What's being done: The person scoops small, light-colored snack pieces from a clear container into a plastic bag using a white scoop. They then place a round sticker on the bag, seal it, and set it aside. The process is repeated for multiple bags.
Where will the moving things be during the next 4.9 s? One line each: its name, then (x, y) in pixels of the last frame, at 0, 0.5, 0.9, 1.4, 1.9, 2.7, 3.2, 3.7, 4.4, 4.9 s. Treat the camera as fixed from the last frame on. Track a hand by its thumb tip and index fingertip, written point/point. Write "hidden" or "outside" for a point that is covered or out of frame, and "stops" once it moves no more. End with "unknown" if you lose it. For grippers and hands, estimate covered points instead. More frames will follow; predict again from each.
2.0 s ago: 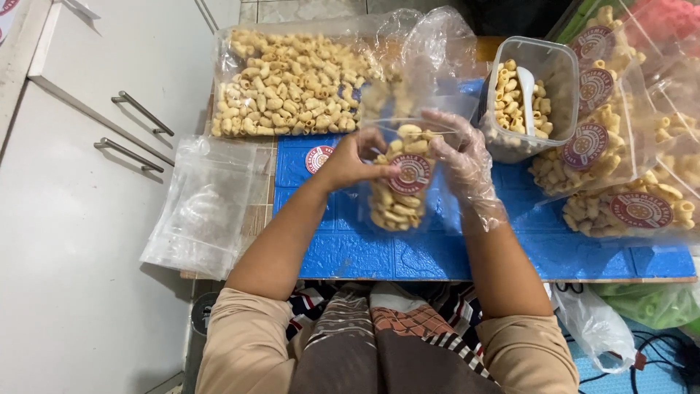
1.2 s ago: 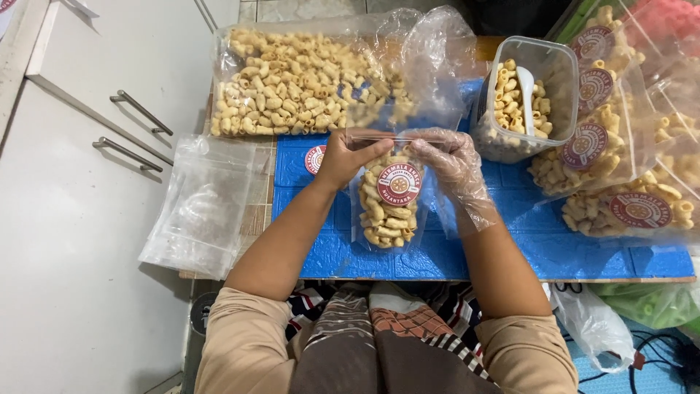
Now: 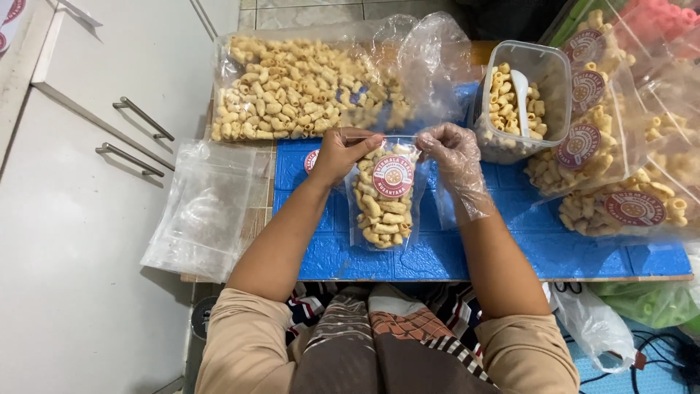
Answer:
clear snack-filled pouch with round sticker: (387, 190) (387, 190) (386, 191) (387, 194) (381, 200) (362, 208) stops
left hand: (384, 137)/(380, 132) (386, 137)/(383, 133) (387, 140)/(382, 134) (387, 144)/(383, 138) (386, 149)/(382, 142) (382, 162)/(378, 159) (378, 163)/(376, 161) (378, 167)/(377, 164) (375, 159)/(374, 152) (378, 154)/(378, 149)
right hand: (417, 137)/(421, 142) (418, 137)/(422, 142) (407, 140)/(413, 142) (406, 142)/(412, 141) (397, 151)/(402, 149) (398, 170)/(399, 162) (391, 173)/(390, 168) (386, 172)/(387, 167) (384, 166)/(386, 162) (379, 163)/(379, 156)

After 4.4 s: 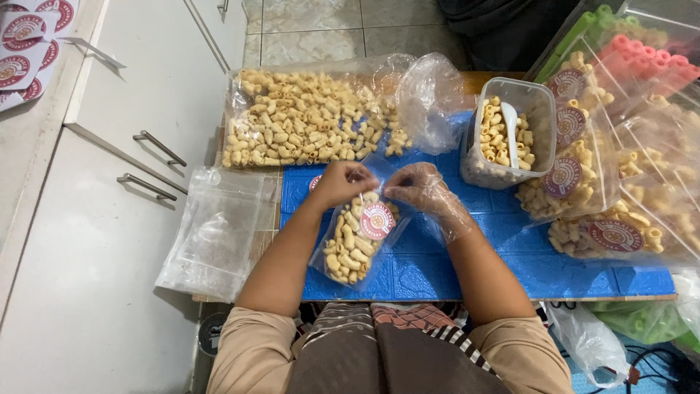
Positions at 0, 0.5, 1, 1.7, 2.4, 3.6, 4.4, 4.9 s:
left hand: (374, 186)/(373, 180) (377, 181)/(377, 177) (375, 179)/(374, 179) (370, 176)/(368, 176) stops

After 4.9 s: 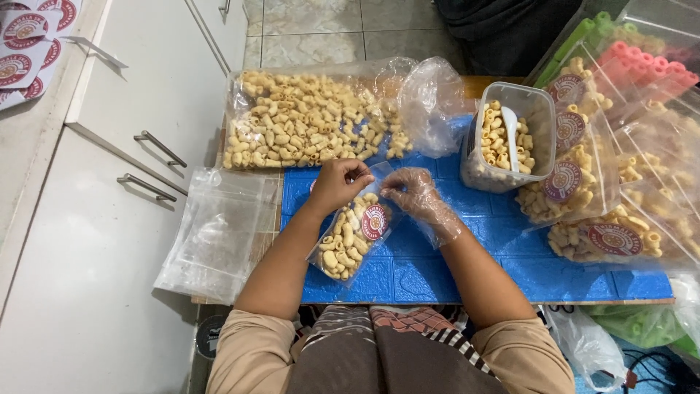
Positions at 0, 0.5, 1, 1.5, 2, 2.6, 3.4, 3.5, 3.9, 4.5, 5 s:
clear snack-filled pouch with round sticker: (354, 229) (354, 230) (356, 226) (357, 220) (359, 224) (360, 228) (357, 216) (355, 214) (371, 224) (370, 233) (379, 224)
left hand: (369, 178)/(368, 180) (375, 186)/(370, 181) (369, 176)/(368, 175) (365, 172)/(364, 171) (369, 176)/(370, 174) (373, 182)/(374, 178) (363, 169)/(363, 167) (361, 164)/(358, 163) (364, 183)/(368, 171) (380, 191)/(377, 173) (368, 179)/(367, 165)
right hand: (382, 192)/(382, 188) (376, 190)/(377, 184) (387, 198)/(386, 191) (393, 191)/(389, 185) (385, 185)/(381, 181) (380, 184)/(377, 181) (385, 176)/(388, 177) (393, 177)/(396, 176) (394, 174)/(395, 179) (373, 192)/(377, 187) (389, 179)/(390, 176)

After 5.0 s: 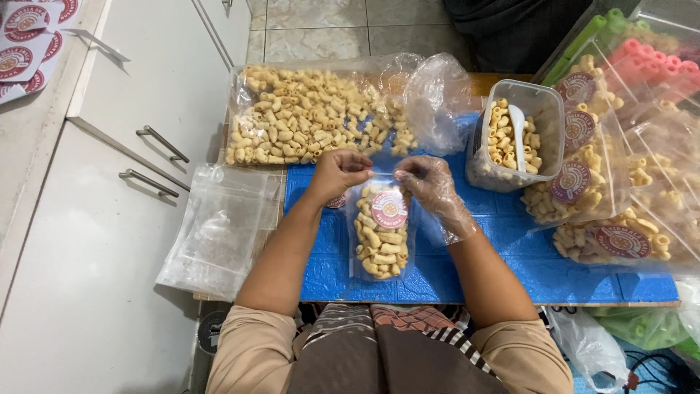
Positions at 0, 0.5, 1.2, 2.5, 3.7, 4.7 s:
clear snack-filled pouch with round sticker: (383, 222) (384, 211) (375, 207) (382, 200) stops
left hand: (372, 177)/(371, 163) (377, 167)/(375, 162) (358, 154)/(359, 177) (382, 181)/(382, 178) (375, 174)/(374, 174) (370, 166)/(371, 169)
right hand: (393, 177)/(395, 174) (402, 168)/(405, 167) (415, 159)/(418, 180) (391, 179)/(399, 175) (388, 170)/(383, 178) (383, 167)/(390, 168)

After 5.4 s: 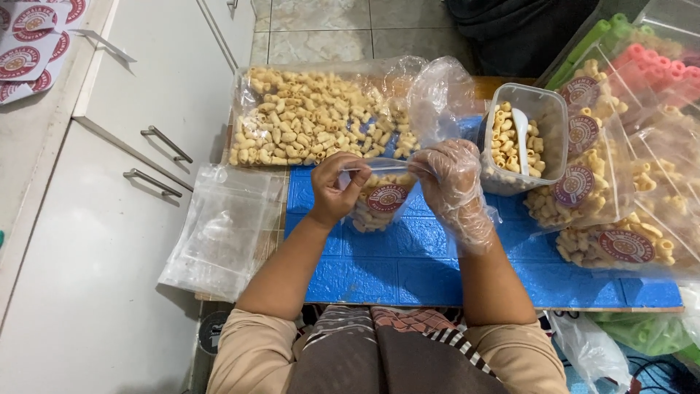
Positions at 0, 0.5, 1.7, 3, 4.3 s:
clear snack-filled pouch with round sticker: (383, 196) (385, 195) (411, 195) (385, 143) (382, 145)
left hand: (371, 166)/(369, 168) (365, 163)/(362, 166) (389, 224)/(401, 193) (398, 195)/(386, 154) (391, 204)/(382, 162)
right hand: (404, 163)/(414, 162) (405, 166)/(423, 164) (392, 230)/(403, 194) (386, 197)/(397, 168) (379, 213)/(429, 147)

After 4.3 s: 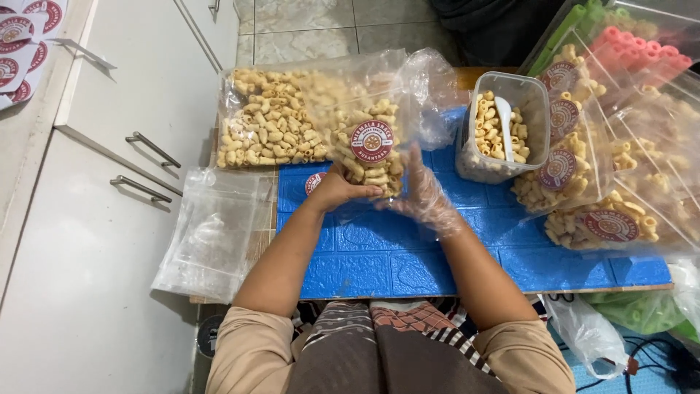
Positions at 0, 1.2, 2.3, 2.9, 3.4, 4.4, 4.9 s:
clear snack-filled pouch with round sticker: (367, 140) (405, 177) (407, 190) (465, 201) (581, 246) (569, 227) (569, 227)
empty clear plastic pouch: (209, 234) (209, 234) (209, 234) (209, 234) (209, 234) (220, 230) (314, 144)
left hand: (380, 199)/(370, 157) (372, 216)/(378, 188) (268, 231)/(231, 204) (273, 230)/(234, 200) (274, 226)/(231, 194) (195, 223)/(200, 202) (336, 184)/(344, 178)
right hand: (367, 207)/(411, 139) (396, 201)/(399, 172) (401, 211)/(403, 184) (436, 218)/(448, 193) (565, 270)/(580, 249) (520, 277)/(532, 294) (429, 154)/(386, 159)

